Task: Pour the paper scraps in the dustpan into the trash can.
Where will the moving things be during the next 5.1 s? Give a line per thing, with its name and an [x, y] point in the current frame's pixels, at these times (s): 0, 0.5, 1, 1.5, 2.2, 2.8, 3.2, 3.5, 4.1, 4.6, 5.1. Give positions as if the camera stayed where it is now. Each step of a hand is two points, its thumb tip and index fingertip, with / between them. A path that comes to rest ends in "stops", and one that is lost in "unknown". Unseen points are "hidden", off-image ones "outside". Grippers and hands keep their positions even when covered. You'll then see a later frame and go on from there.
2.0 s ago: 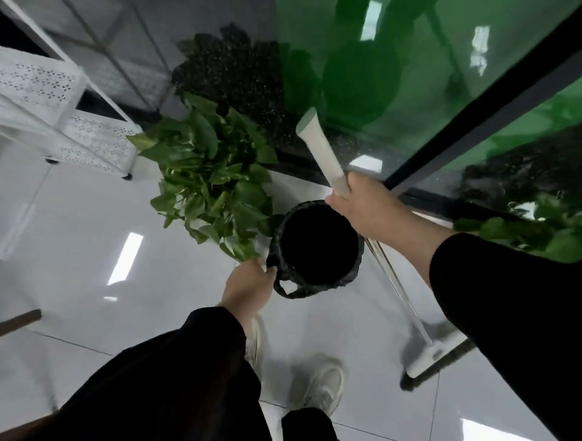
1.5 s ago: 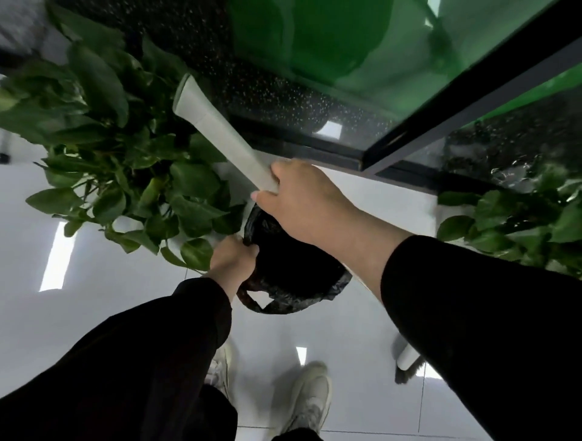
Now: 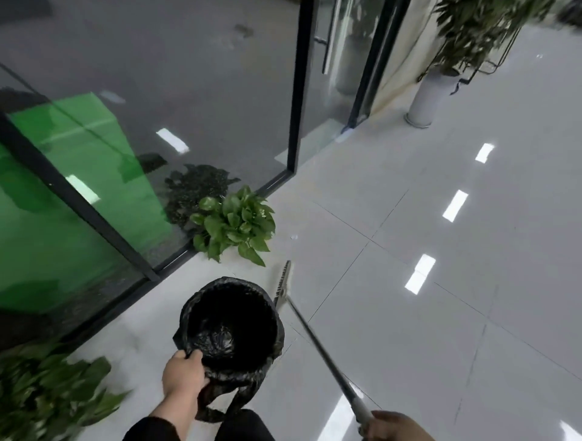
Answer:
trash can with black liner: [231, 335] [263, 244] [296, 189] [405, 168] [489, 145] [520, 157] [533, 181] [549, 209] [580, 201] outside outside
white and green broom: [323, 350] [325, 231] [349, 211] [470, 207] [548, 188] outside outside outside outside outside outside
left hand: [196, 355]/[194, 356] [231, 265]/[234, 267] [262, 211]/[266, 211] [371, 182]/[373, 185] [457, 153]/[456, 156] [489, 163]/[484, 168] [497, 196]/[496, 199] [507, 227]/[507, 233] [539, 223]/[540, 227] [562, 212]/[566, 217] [548, 186]/[550, 188]
right hand: [361, 394]/[363, 400] [343, 255]/[340, 255] [361, 224]/[360, 229] [489, 222]/[488, 227] [573, 201]/[570, 206] outside outside outside outside outside outside

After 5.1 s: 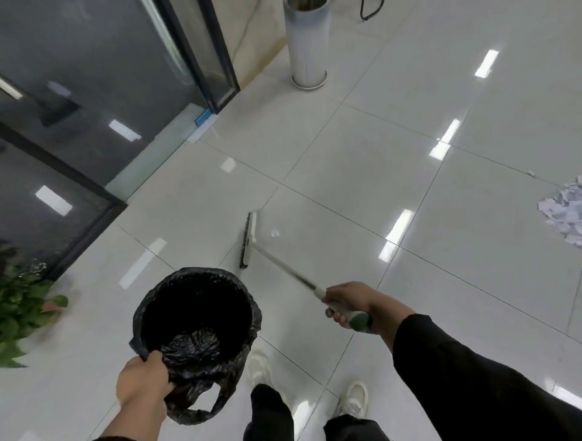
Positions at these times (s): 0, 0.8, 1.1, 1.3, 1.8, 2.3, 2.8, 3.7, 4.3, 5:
trash can with black liner: [196, 331] [272, 211] [335, 170] [383, 139] [466, 65] [565, 18] outside outside outside outside
white and green broom: [294, 274] [410, 197] [514, 170] [577, 155] outside outside outside outside outside outside
left hand: [156, 357]/[160, 362] [242, 204]/[242, 213] [310, 152]/[313, 158] [367, 119]/[365, 131] [453, 43]/[450, 45] outside outside outside outside outside
right hand: [326, 301]/[324, 305] [440, 223]/[440, 228] [546, 202]/[544, 204] outside outside outside outside outside outside outside

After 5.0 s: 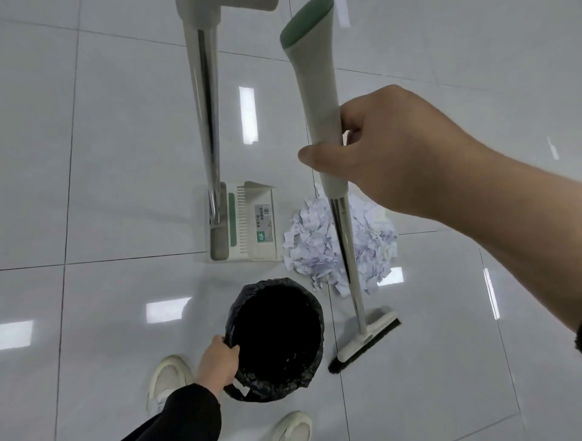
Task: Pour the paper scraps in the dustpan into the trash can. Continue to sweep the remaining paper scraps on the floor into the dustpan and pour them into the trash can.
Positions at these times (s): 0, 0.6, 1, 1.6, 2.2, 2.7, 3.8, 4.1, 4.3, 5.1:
white and green broom: [342, 223] outside outside outside outside outside outside hidden hidden hidden
long-handled dustpan: [242, 221] [242, 221] outside outside outside outside outside hidden hidden hidden
pile of white paper scraps: [336, 242] [336, 242] [336, 242] [336, 242] [336, 242] outside outside [328, 243] stops
right hand: [308, 144]/[327, 159] outside unknown

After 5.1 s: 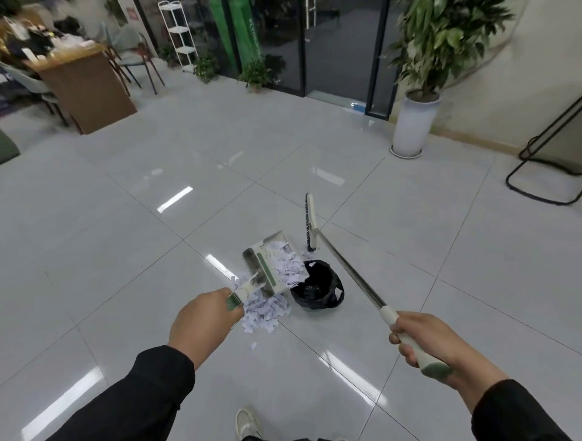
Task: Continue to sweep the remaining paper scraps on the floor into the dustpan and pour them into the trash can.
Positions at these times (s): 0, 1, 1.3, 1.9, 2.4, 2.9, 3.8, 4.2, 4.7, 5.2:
white and green broom: [357, 279] [392, 315] [391, 324] [390, 317] [354, 296] [245, 291] [197, 317] [200, 311] [187, 326] [190, 307]
long-handled dustpan: [271, 264] [307, 261] [310, 263] [318, 247] [268, 250] [170, 316] [167, 296] [170, 298] [170, 300] [164, 303]
pile of white paper scraps: [264, 309] [264, 309] [264, 309] [264, 309] [264, 309] [264, 309] [176, 260] [171, 264] [173, 264] [263, 303]
left hand: [234, 302]/[223, 313] [264, 366]/[276, 353] [267, 366]/[280, 353] [266, 349]/[283, 344] [232, 289]/[224, 299] [119, 328]/[105, 347] [164, 291]/[154, 302] [161, 299]/[159, 305] [165, 295]/[160, 306] [135, 333]/[122, 339]
right hand: [392, 329]/[388, 328] [427, 384]/[424, 383] [424, 398]/[424, 397] [420, 391]/[416, 390] [381, 369]/[380, 369] [265, 347]/[258, 344] [202, 361]/[198, 357] [199, 357]/[200, 343] [190, 363]/[192, 361] [185, 368]/[184, 351]

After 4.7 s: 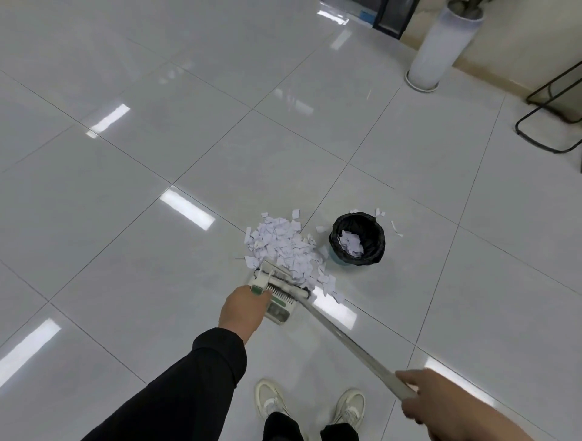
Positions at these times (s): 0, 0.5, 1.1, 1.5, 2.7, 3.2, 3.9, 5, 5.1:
white and green broom: [351, 344] [398, 334] [541, 340] outside outside outside [443, 385] [385, 363] [389, 351]
long-handled dustpan: [276, 296] [279, 304] [411, 283] [546, 281] [528, 248] [483, 269] [306, 376] [307, 319] [301, 321]
left hand: [268, 290]/[262, 305] [251, 352]/[240, 366] [372, 309]/[351, 351] [553, 345]/[497, 352] [523, 394]/[493, 366] [497, 324]/[444, 312] [255, 371]/[235, 398] [283, 325]/[272, 345] [269, 331]/[259, 351]
right hand: [413, 412]/[392, 399] outside/[439, 413] outside/[578, 420] outside outside outside outside outside/[419, 440] outside/[421, 424]

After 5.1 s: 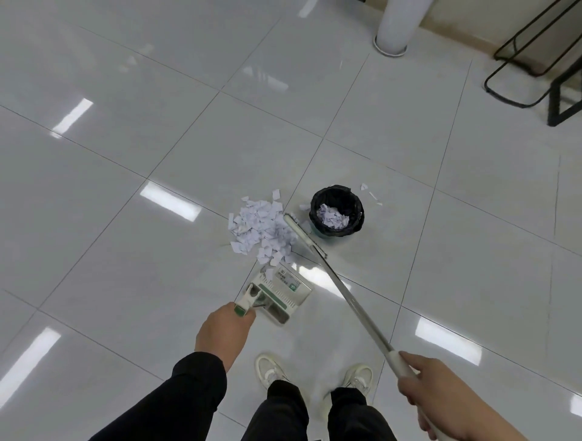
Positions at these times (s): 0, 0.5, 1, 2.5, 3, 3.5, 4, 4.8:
white and green broom: [357, 309] [318, 263] [320, 304] [551, 298] [548, 304] [535, 296] [533, 298] [559, 300]
long-handled dustpan: [279, 294] [234, 294] [250, 284] [424, 260] [456, 225] [454, 213] [455, 211] [483, 204]
pile of white paper scraps: [262, 229] [259, 231] [245, 242] [296, 255] stops
left hand: [249, 306]/[241, 326] [209, 313]/[199, 335] [232, 262]/[226, 278] [417, 303]/[407, 336] [477, 305]/[440, 318] [492, 335]/[435, 314] [490, 330]/[445, 309] [500, 334]/[461, 311]
right hand: [404, 389]/[387, 367] [346, 301]/[342, 300] [375, 347]/[362, 343] outside outside/[577, 381] [574, 374]/[552, 367] [568, 375]/[555, 374] [578, 380]/[574, 381]

